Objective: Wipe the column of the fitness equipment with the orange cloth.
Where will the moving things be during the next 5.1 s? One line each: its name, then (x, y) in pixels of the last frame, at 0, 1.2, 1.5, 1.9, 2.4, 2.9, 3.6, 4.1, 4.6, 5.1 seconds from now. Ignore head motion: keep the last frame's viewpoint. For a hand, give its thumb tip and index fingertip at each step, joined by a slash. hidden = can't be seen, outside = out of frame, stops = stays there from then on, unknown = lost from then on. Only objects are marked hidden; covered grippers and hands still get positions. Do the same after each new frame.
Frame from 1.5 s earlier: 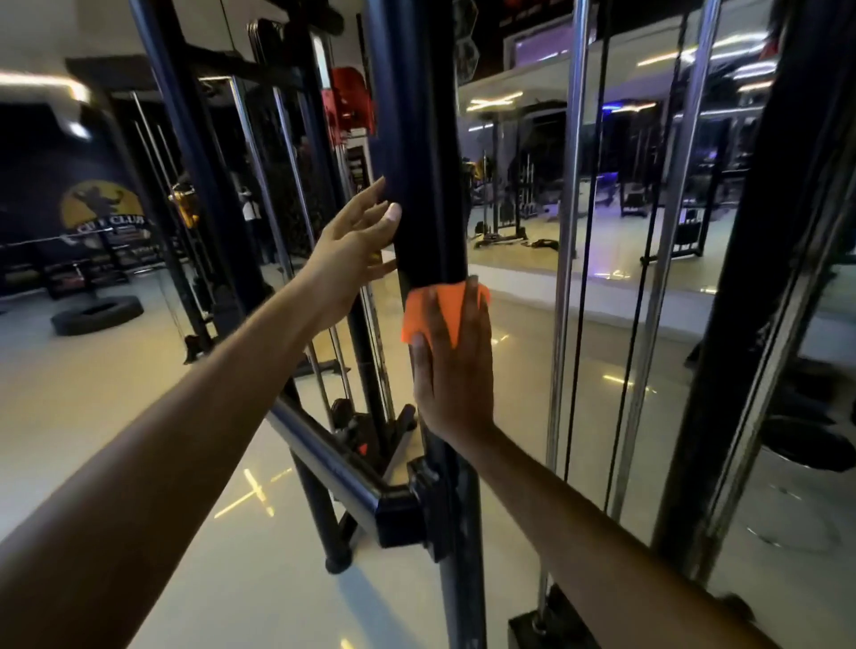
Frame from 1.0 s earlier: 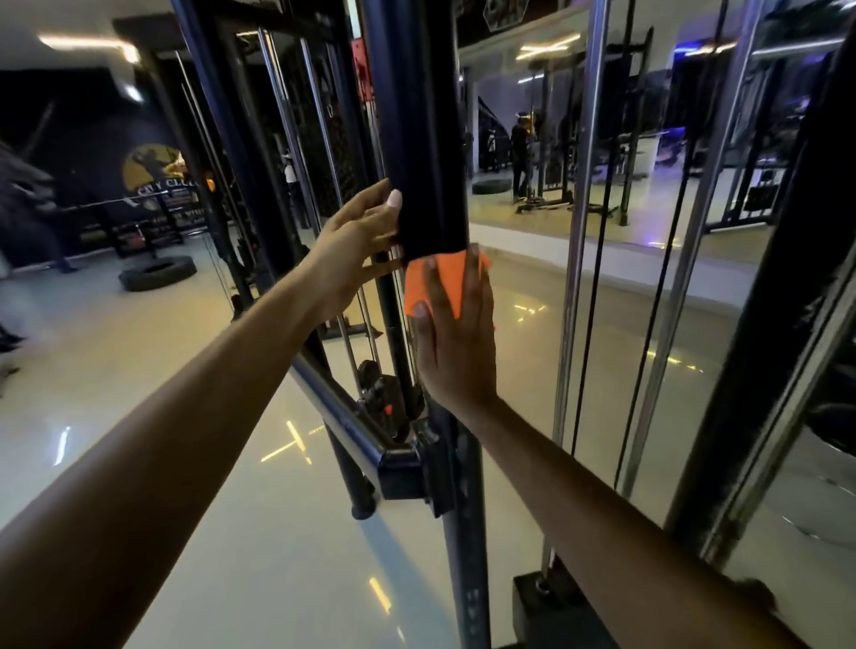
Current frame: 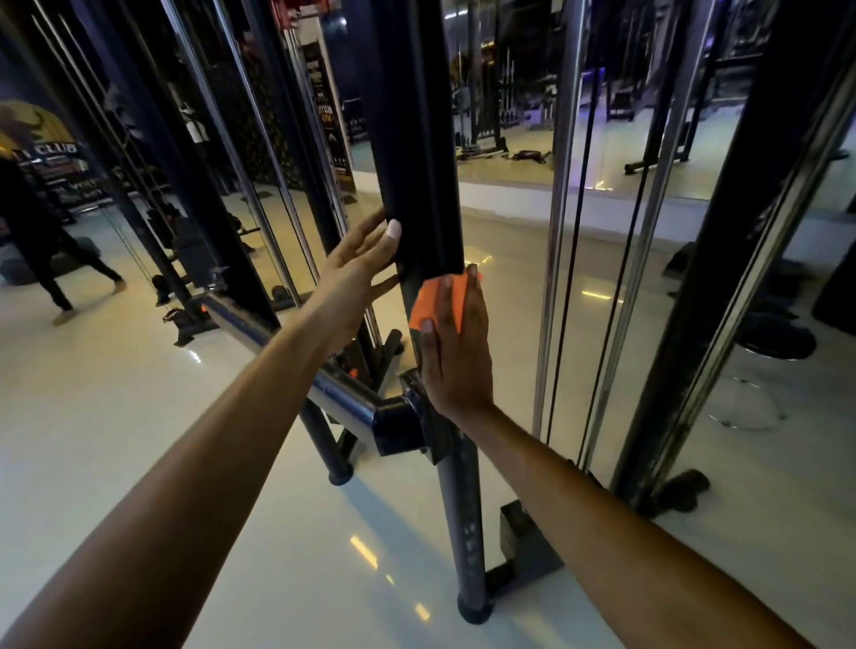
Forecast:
orange cloth: (443, 302) (455, 341) (464, 371) (466, 407) (462, 409) (462, 421) (471, 505) (471, 512) (473, 516) (472, 522)
left hand: (400, 232)/(393, 210) (420, 315)/(411, 298) (434, 353)/(415, 335) (437, 386)/(415, 357) (431, 399)/(411, 360) (432, 410)/(412, 364) (438, 484)/(440, 462) (444, 464)/(418, 447) (445, 468)/(438, 446) (447, 482)/(431, 457)
right hand: (426, 322)/(450, 273) (441, 364)/(458, 320) (449, 393)/(462, 352) (447, 430)/(461, 386) (445, 431)/(461, 389) (446, 443)/(465, 404) (463, 515)/(471, 491) (466, 522)/(474, 499) (464, 529)/(472, 503) (464, 536)/(471, 509)

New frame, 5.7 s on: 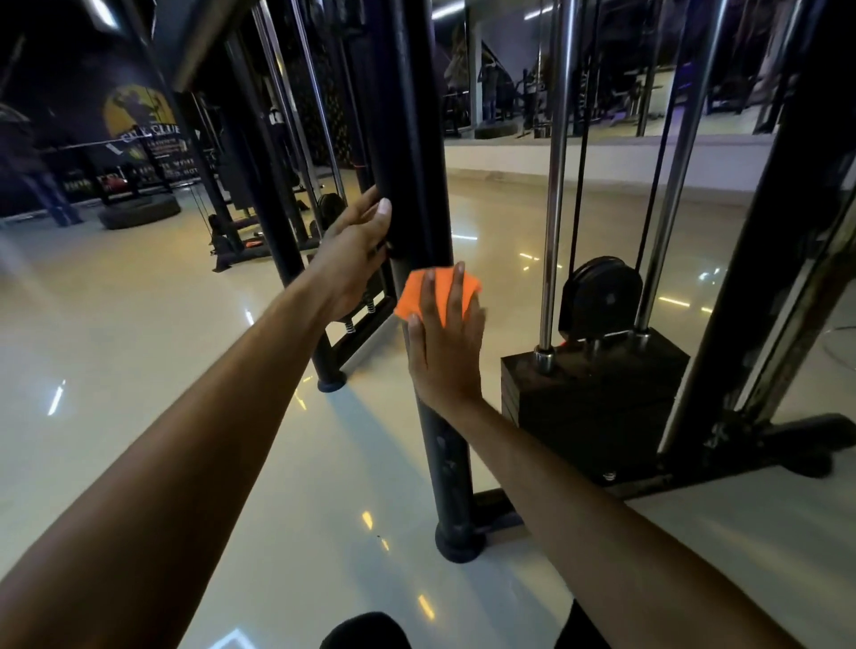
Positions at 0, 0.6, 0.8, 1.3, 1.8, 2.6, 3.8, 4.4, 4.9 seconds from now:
orange cloth: (437, 294) (433, 267) (446, 374) (446, 398) (447, 408) (447, 413) (453, 419) (448, 467) (444, 474)
left hand: (390, 215)/(382, 195) (397, 252)/(384, 238) (403, 285)/(418, 281) (407, 324)/(412, 308) (408, 354)/(410, 328) (403, 366)/(408, 341) (419, 408)/(418, 385) (419, 427)/(423, 407) (422, 430)/(427, 416)
right hand: (414, 316)/(436, 272) (416, 286)/(442, 242) (429, 394)/(447, 354) (433, 418)/(444, 378) (434, 430)/(445, 391) (426, 432)/(444, 395) (432, 438)/(458, 404) (433, 475)/(454, 445) (435, 479)/(454, 449)

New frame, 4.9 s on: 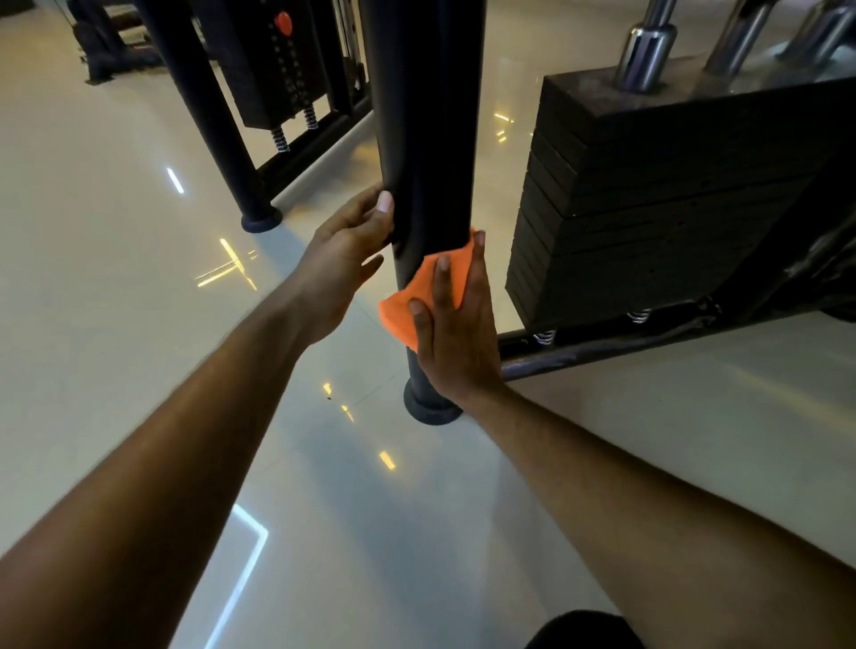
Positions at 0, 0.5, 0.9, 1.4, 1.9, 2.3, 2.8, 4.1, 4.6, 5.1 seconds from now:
orange cloth: (429, 290) (446, 344) (444, 365) (457, 372) (460, 370) (460, 371) (456, 372) (519, 350) (510, 355) (497, 361)
left hand: (392, 207)/(399, 191) (401, 274)/(401, 250) (404, 291)/(411, 275) (413, 327)/(412, 306) (410, 331)/(407, 311) (417, 340)/(409, 316) (417, 340)/(410, 316) (439, 363)/(405, 336) stops
right hand: (413, 300)/(450, 245) (421, 363)/(445, 317) (426, 380)/(451, 337) (450, 390)/(469, 345) (448, 387)/(473, 339) (442, 390)/(474, 343) (429, 388)/(481, 346) (496, 369)/(496, 336) (474, 374)/(476, 344) (468, 396)/(470, 358)

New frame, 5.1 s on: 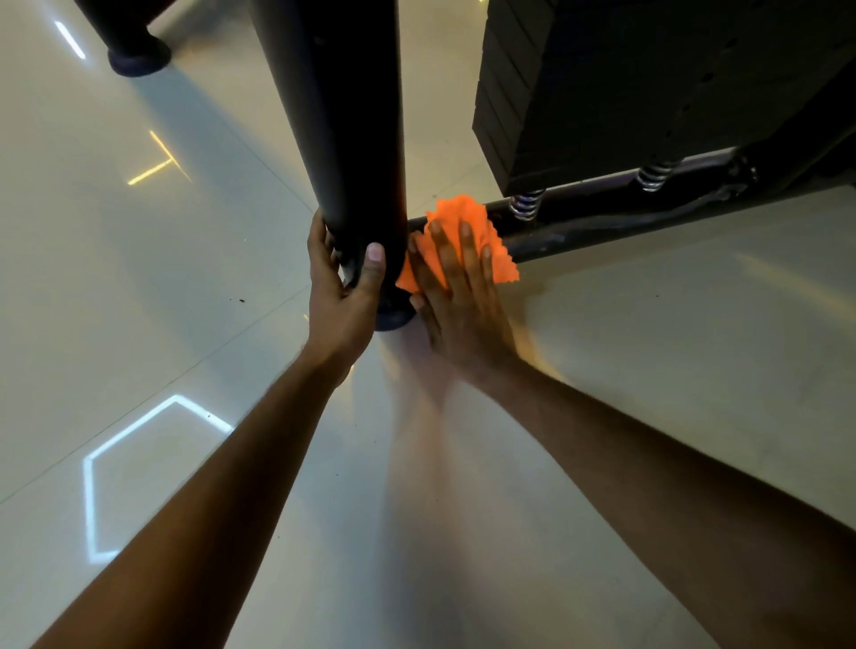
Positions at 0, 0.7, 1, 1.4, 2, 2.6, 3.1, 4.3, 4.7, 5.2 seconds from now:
orange cloth: (459, 242) (460, 256) (474, 239) (469, 252) (584, 216) (622, 209) (597, 215) (755, 218) (797, 184) (745, 169)
left hand: (377, 245)/(328, 204) (375, 244)/(329, 205) (376, 245)/(331, 207) (393, 279)/(347, 258) (498, 231)/(487, 214) (506, 233)/(495, 199) (513, 241)/(495, 202) (637, 273)/(633, 220) (684, 236)/(635, 194) (644, 199)/(628, 171)
right hand: (418, 290)/(421, 238) (413, 296)/(433, 242) (432, 274)/(449, 225) (470, 293)/(448, 249) (540, 248)/(551, 197) (591, 224)/(615, 183) (556, 229)/(570, 188) (753, 225)/(750, 188) (786, 191)/(779, 155) (714, 188)/(725, 146)

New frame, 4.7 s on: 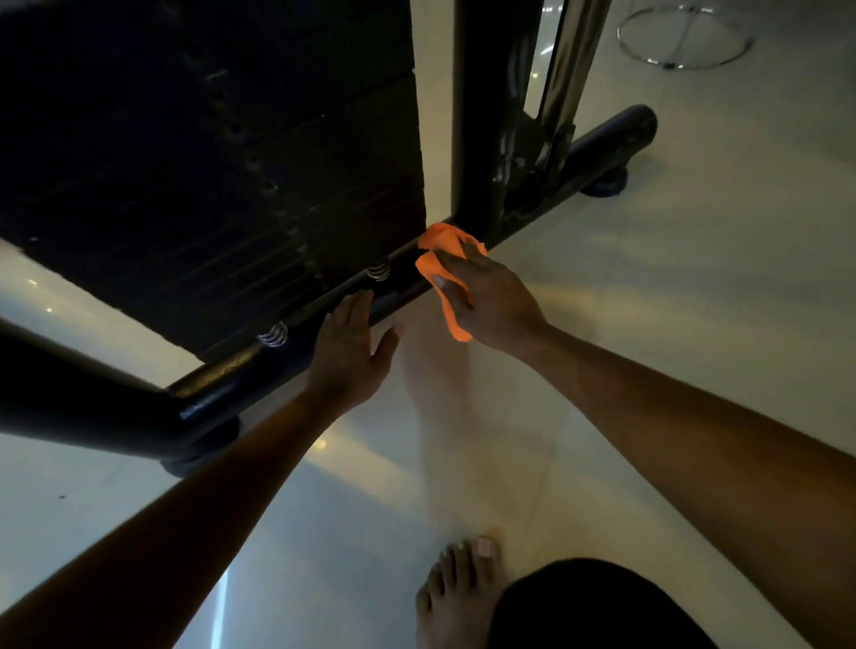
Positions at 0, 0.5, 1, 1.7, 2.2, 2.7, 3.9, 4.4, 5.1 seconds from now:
orange cloth: (449, 268) (445, 244) (446, 258) (433, 263) (444, 249) (500, 267) (530, 202) (527, 209) (593, 153)
left hand: (395, 326)/(362, 295) (375, 293)/(359, 273) (358, 298)/(357, 271) (388, 297)/(359, 273) (387, 298)/(358, 273) (445, 313)/(426, 283) (473, 237)/(441, 219) (484, 250)/(449, 221) (542, 200)/(527, 177)
right hand: (438, 278)/(433, 247) (429, 265)/(424, 230) (417, 284)/(426, 246) (418, 284)/(407, 251) (428, 267)/(426, 231) (495, 279)/(484, 252) (518, 221)/(514, 186) (522, 241)/(506, 204) (586, 173)/(573, 146)

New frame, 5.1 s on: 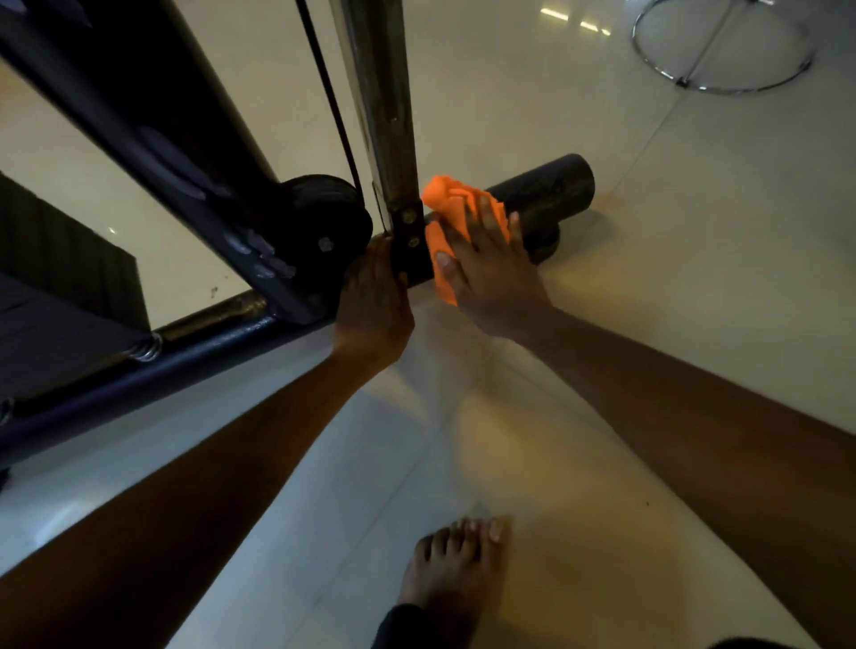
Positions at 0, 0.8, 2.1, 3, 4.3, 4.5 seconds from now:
orange cloth: (461, 227) (509, 211) (543, 191) (550, 179) hidden hidden
left hand: (393, 276)/(382, 239) (416, 259)/(375, 227) (484, 233)/(468, 193) (482, 233)/(466, 193) unknown
right hand: (445, 256)/(439, 212) (480, 231)/(490, 193) (521, 208)/(521, 178) (538, 181)/(545, 161) unknown

